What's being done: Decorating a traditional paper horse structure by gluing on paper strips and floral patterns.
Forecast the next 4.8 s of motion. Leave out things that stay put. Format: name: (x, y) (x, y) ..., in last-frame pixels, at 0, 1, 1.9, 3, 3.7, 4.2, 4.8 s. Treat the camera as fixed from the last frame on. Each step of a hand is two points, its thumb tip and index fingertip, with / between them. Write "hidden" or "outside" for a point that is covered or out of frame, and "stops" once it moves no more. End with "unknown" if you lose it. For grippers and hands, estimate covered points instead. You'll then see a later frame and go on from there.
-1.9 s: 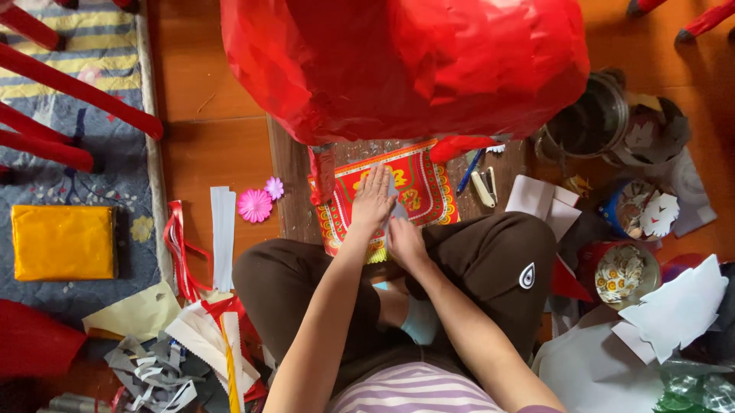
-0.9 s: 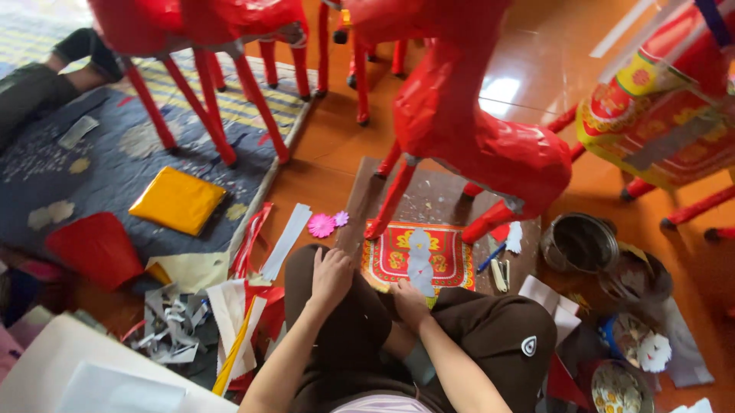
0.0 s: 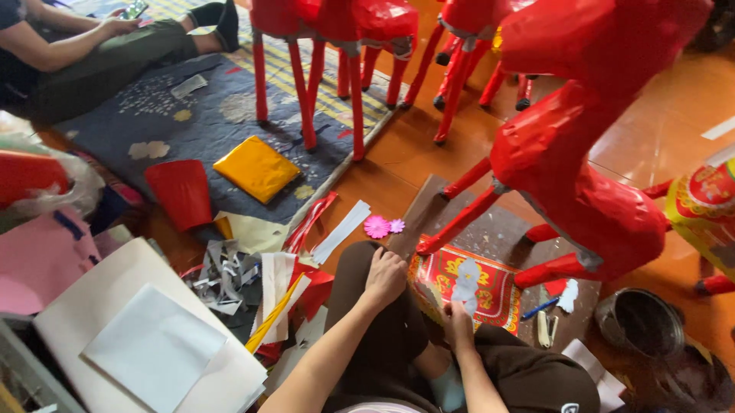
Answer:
red and gold paper saddle panel with grey cutout: (464, 287) (464, 279) (439, 328) (544, 237) (551, 240) (546, 244) (541, 245)
left hand: (402, 269)/(402, 274) (409, 269)/(404, 267) (439, 267)/(441, 264) (519, 187)/(511, 188) (604, 213)/(622, 209) (633, 217)/(622, 194) (631, 214)/(619, 196)
right hand: (439, 308)/(445, 313) (483, 274)/(484, 271) (500, 305)/(508, 285) (653, 263)/(649, 270) (661, 267)/(658, 272) (667, 261)/(673, 265) (664, 256)/(673, 260)

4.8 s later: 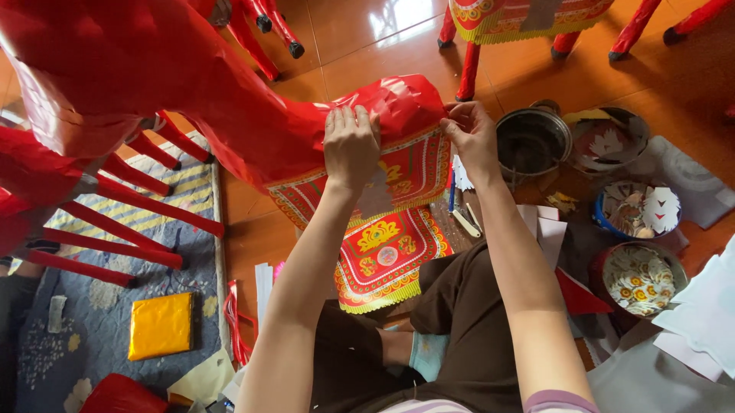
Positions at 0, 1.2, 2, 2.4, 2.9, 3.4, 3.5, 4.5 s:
long white paper strip: (264, 289) (264, 289) (264, 289) (264, 289) (264, 289) (274, 305) (276, 305) (248, 295)
left hand: (377, 115)/(358, 106) (279, 189)/(196, 160) (283, 182)/(208, 139) (245, 211)/(199, 183) (217, 348)/(224, 349) (270, 273)/(266, 268) (270, 270)/(266, 269) (225, 279)/(213, 270)
right hand: (436, 120)/(446, 115) (402, 158)/(396, 149) (332, 192)/(321, 179) (355, 279)/(347, 274) (348, 357)/(367, 360) (361, 358)/(376, 362) (367, 358)/(379, 361) (342, 351)/(356, 357)

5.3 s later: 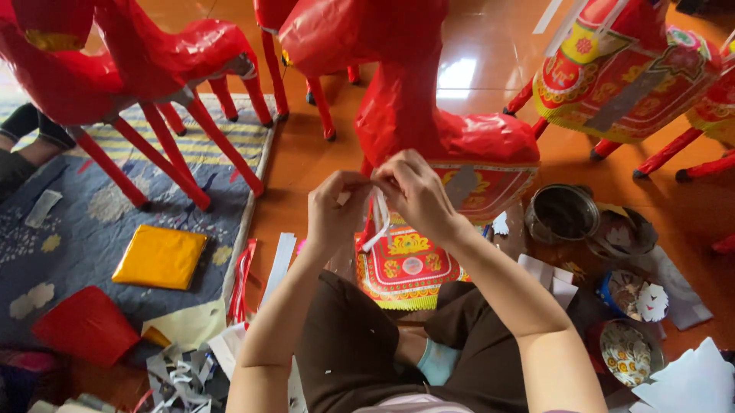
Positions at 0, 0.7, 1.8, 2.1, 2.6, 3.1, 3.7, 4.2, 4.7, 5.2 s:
long white paper strip: (379, 218) (378, 93) (380, 100) stops
small patterned paper eye cutout: hidden hidden hidden hidden (659, 298) (651, 300) (624, 261) (634, 302) (598, 220) (572, 221)
left hand: (367, 183)/(366, 177) (374, 36)/outside (356, 243)/(355, 232) (357, 269)/(362, 260) (351, 266)/(356, 259) (347, 264)/(353, 259) (362, 254)/(369, 250) (353, 255)/(360, 252) (351, 256)/(359, 253) (356, 252)/(369, 249)
right hand: (373, 177)/(379, 177) (388, 22)/(402, 24) (595, 238)/(595, 241) (639, 342)/(640, 347) (644, 313)/(638, 311) (625, 309)/(625, 309) (634, 264)/(634, 270) (647, 309)/(647, 302) (607, 218)/(607, 217) (537, 218)/(536, 217)

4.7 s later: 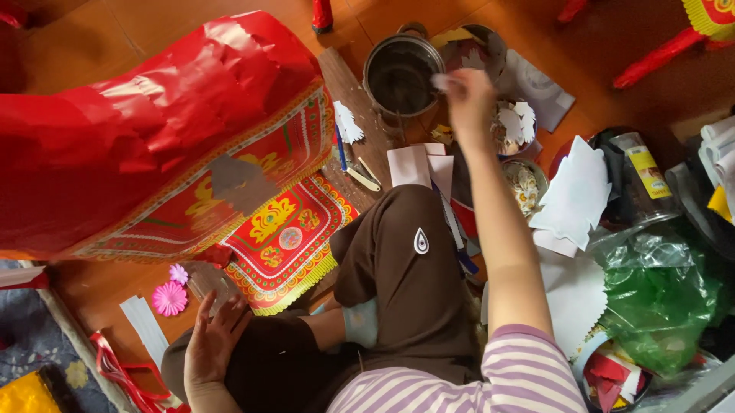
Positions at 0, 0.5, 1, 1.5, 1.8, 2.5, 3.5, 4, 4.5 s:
small patterned paper eye cutout: (443, 83) (417, 104) (389, 126) (263, 313) (177, 349) outside outside hidden hidden
left hand: (202, 315)/(213, 293) (198, 318)/(215, 294) (214, 320)/(222, 297) (235, 371)/(235, 381) (169, 407)/outside unknown
right hand: (450, 80)/(449, 78) (384, 104)/(383, 105) (407, 135)/(382, 124) (261, 336)/(223, 303) outside unknown

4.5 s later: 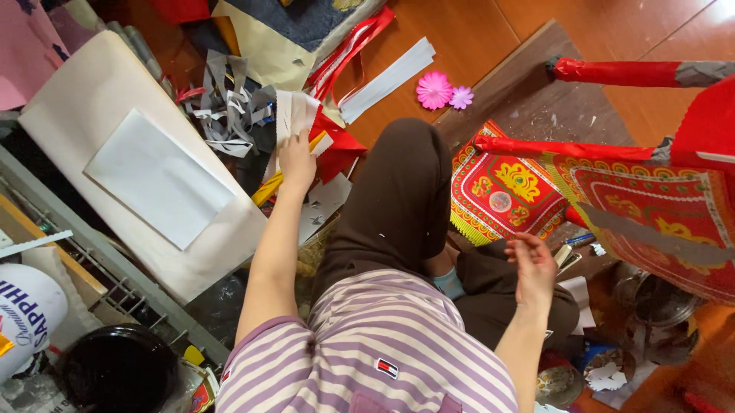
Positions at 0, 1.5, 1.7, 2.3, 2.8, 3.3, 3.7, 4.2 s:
yellow paper strip with white back: (287, 172) (464, 189) (466, 200) (531, 234) (530, 256) (526, 270) (545, 264) (545, 272)
bundle of yellow paper strips: (276, 184) (427, 222) (377, 153) (326, 178) stops
left hand: (312, 154)/(307, 132) (445, 188)/(448, 140) (380, 144)/(366, 92) (488, 240)/(519, 202) (512, 253)/(557, 223) (509, 252)/(544, 242) (514, 260)/(544, 235) (505, 247)/(509, 246)
right hand: (519, 242)/(521, 235) (466, 190)/(475, 194) (475, 206)/(487, 201) (543, 230)/(545, 232) (565, 259)/(584, 237) (569, 247)/(562, 252) (568, 246)/(562, 250) (598, 266)/(568, 262)

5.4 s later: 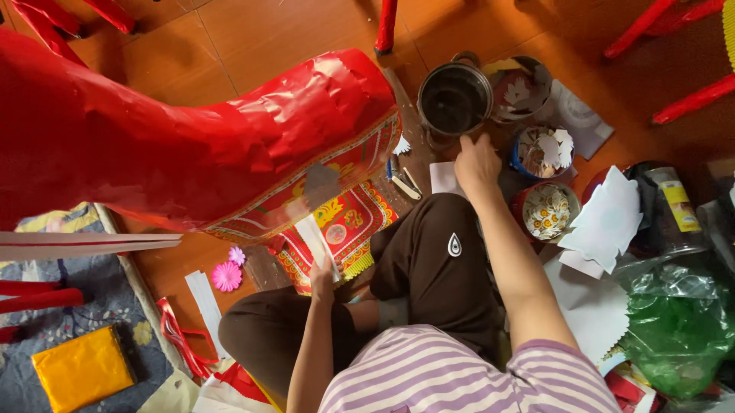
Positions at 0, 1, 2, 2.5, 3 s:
yellow paper strip with white back: (316, 244) (330, 241) (328, 238) (320, 238) (321, 241)
thin glue brush: (470, 126) (350, 259) (318, 233) (347, 274) (358, 291)
left hand: (327, 254)/(326, 253) (341, 256)/(335, 253) (346, 264)/(339, 256) (339, 260)/(331, 253) (337, 262)/(334, 251)
right hand: (461, 151)/(460, 142) (379, 273)/(373, 262) (335, 251)/(321, 234) (382, 294)/(366, 280) (395, 308)/(378, 296)

